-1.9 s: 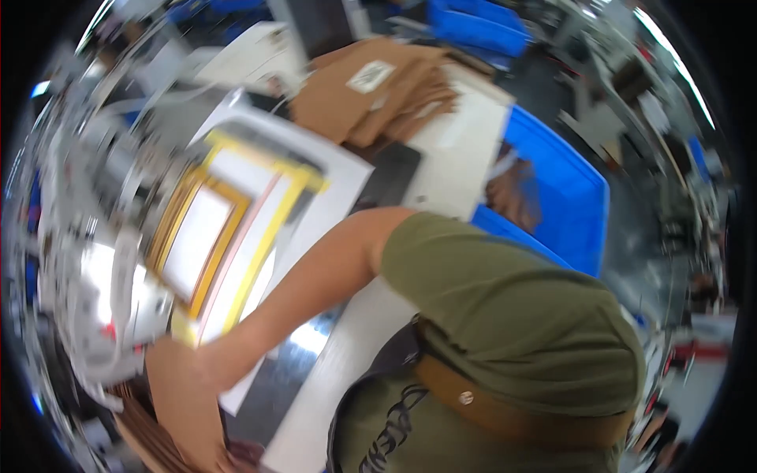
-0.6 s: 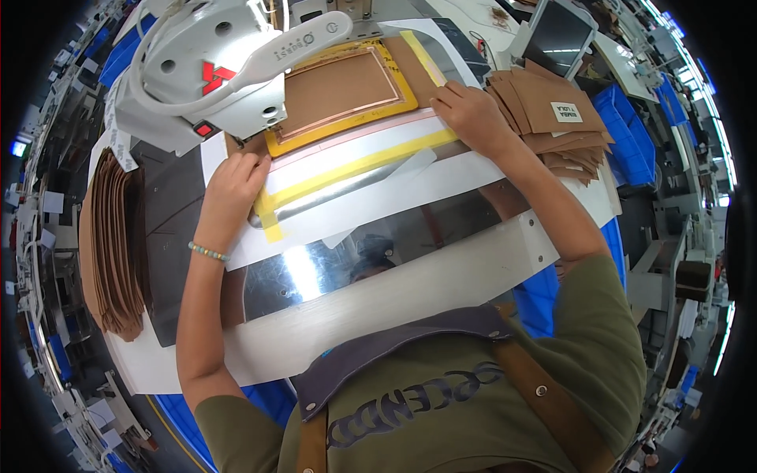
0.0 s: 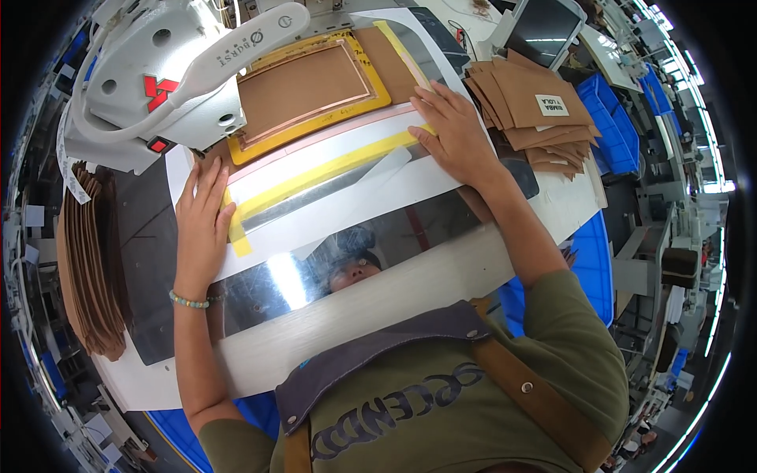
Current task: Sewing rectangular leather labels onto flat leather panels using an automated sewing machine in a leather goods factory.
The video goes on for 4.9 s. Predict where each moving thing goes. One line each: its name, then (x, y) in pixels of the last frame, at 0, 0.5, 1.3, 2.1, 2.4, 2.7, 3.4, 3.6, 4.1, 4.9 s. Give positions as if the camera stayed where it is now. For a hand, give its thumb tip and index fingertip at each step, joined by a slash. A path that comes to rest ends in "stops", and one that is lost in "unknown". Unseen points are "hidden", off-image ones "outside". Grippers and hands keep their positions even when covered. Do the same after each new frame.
brown leather patch with white label: (539, 98) (539, 98) (539, 98) (539, 98) (520, 94) (538, 83) (333, 194) (368, 118) (292, 89) (282, 97)
left hand: (226, 204)/(223, 168) (208, 198)/(201, 175) (229, 212)/(214, 179) (216, 213)/(206, 183) (213, 216)/(207, 193) (240, 231)/(237, 197) (300, 242)/(336, 206) (267, 228)/(278, 194) (194, 189)/(194, 161) (231, 136)/(241, 112)
right hand: (413, 131)/(417, 100) (415, 130)/(414, 96) (414, 131)/(408, 102) (536, 102)/(536, 83) (536, 109)/(545, 104) (546, 89)/(556, 93) (354, 219)/(352, 205) (375, 132)/(375, 122) (294, 89)/(288, 87) (278, 104)/(274, 105)

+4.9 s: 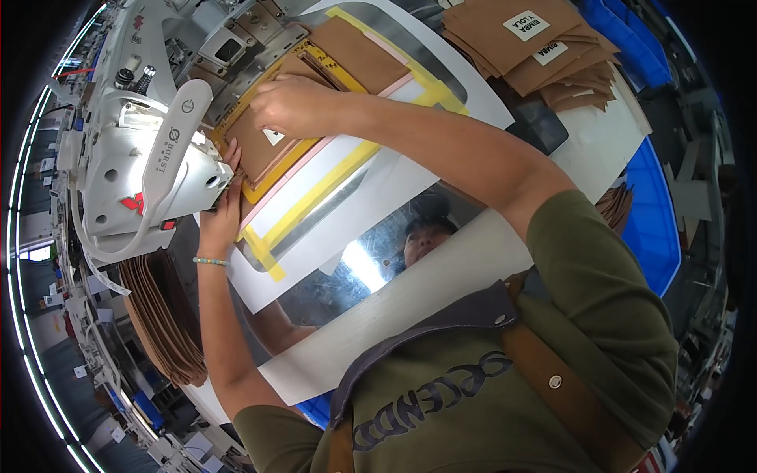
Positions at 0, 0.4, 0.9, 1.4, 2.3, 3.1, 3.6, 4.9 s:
brown leather patch with white label: (272, 121) (270, 122) (281, 114) (283, 110) (273, 109) (292, 123) (312, 144) (316, 155)
left hand: (239, 175)/(240, 150) (235, 168)/(228, 142) (233, 164)/(225, 141) (234, 176)/(223, 140) (229, 161)/(221, 129) (219, 189)/(216, 176) (229, 222)/(232, 207) (296, 209)/(285, 176)
right hand: (270, 130)/(266, 132) (265, 130)/(263, 130) (275, 163)/(261, 171) (281, 157)/(262, 173) (278, 154)/(258, 171) (265, 157)/(254, 162) (282, 172)/(273, 178) (379, 117)/(347, 105)

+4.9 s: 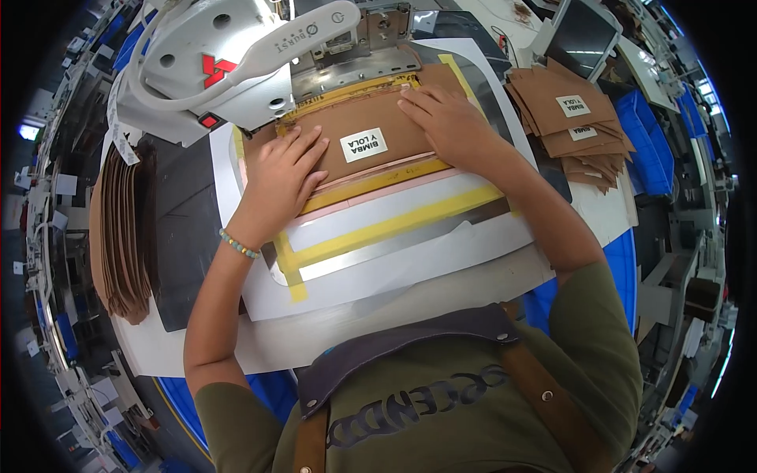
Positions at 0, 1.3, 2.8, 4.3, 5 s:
brown leather patch with white label: (360, 135) (332, 139) (267, 164) (260, 128) (251, 123)
left hand: (320, 174)/(325, 141) (341, 166)/(345, 139) (289, 204)/(301, 171) (291, 172)/(297, 143) (205, 179)/(201, 153)
right hand: (427, 127)/(405, 106) (391, 129)/(370, 114) (334, 164)/(309, 156) (379, 129)/(364, 123) (346, 280)/(319, 269)

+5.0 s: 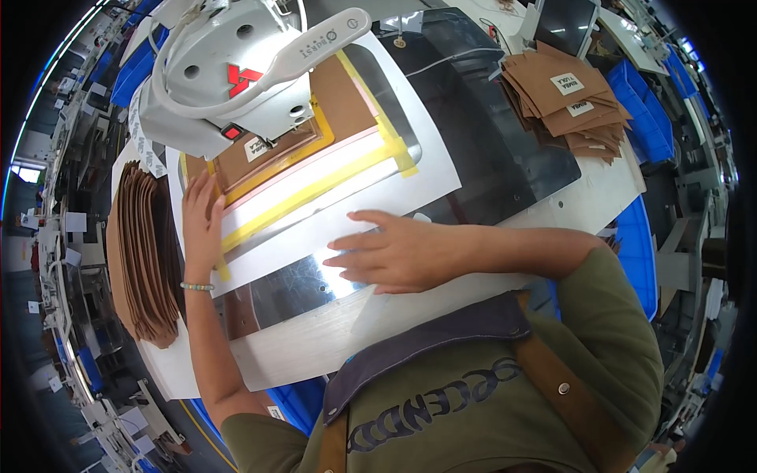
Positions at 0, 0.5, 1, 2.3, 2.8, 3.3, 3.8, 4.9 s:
large brown leather panel: (266, 132) (266, 132) (311, 114) (247, 203) (222, 372) (272, 407) hidden hidden
brown leather patch with white label: (260, 138) (260, 138) (305, 113) (237, 212) (225, 389) (276, 418) hidden hidden
translucent plastic strip: (381, 290) (385, 273) (355, 260) (338, 242) (362, 234) (350, 243) (347, 96) (340, 111)
left hand: (221, 199)/(214, 174) (203, 199)/(196, 180) (240, 172)/(230, 154) (192, 259)/(187, 245) (236, 428)/(210, 428) (283, 445)/(272, 455) (253, 241)/(243, 214) (329, 188)/(304, 154)
right hand: (373, 279)/(346, 271) (388, 286)/(383, 284) (377, 247)/(365, 253) (380, 230)/(368, 231) (389, 210)/(380, 211) (388, 211)/(378, 212) (371, 90)/(363, 92) (349, 115)/(343, 124)

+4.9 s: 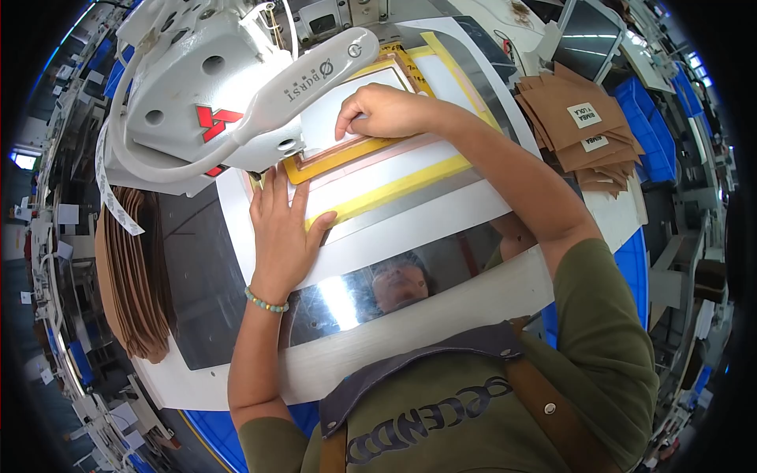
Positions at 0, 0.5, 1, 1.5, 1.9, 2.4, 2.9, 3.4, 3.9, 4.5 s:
translucent plastic strip: (345, 132) (349, 126) (362, 126) (362, 127) (357, 133) hidden hidden hidden hidden hidden
left hand: (329, 213)/(304, 174) (331, 209)/(306, 172) (326, 209)/(301, 173) (326, 208)/(301, 170) (326, 208)/(302, 170) (330, 210)/(303, 172) (292, 220)/(264, 182) (123, 259)/(112, 258) (111, 271)/(112, 272) (112, 273)/(110, 278)
right hand: (354, 133)/(347, 141) (359, 123)/(353, 125) (415, 108)/(411, 109) (419, 110)/(416, 111) (419, 106)/(417, 114) (345, 129)/(324, 131) (364, 141)/(347, 134) (401, 170)/(394, 172) (396, 175)/(387, 175) (401, 176)/(393, 174)

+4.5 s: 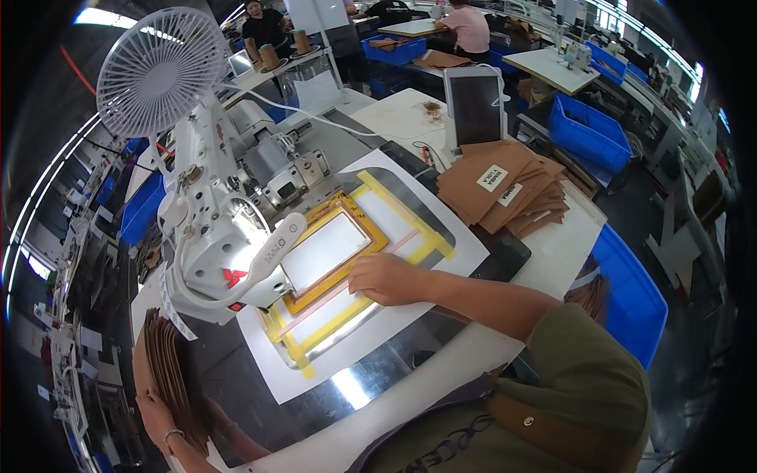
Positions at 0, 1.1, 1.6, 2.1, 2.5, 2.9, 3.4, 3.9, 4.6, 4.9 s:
large brown leather panel: (145, 372) (148, 399) (150, 400) (147, 391) (149, 373) (131, 374) (211, 385) (231, 379) (235, 366) (267, 325)
left hand: (148, 396)/(146, 400) (152, 385)/(151, 387) (162, 396)/(160, 400) (160, 379)/(154, 374) (149, 381)/(151, 384) (125, 379)/(130, 382) (236, 412)/(236, 390) (239, 442)/(232, 430) (231, 448)/(228, 441) (235, 397)/(233, 382)
right hand: (362, 293)/(356, 294) (370, 282)/(364, 285) (369, 287)/(361, 289) (369, 286)/(361, 289) (358, 299)/(354, 300) (357, 300)/(353, 300) (347, 335)/(333, 338) (299, 362)/(297, 363) (303, 342)/(298, 342) (353, 294)/(351, 293)

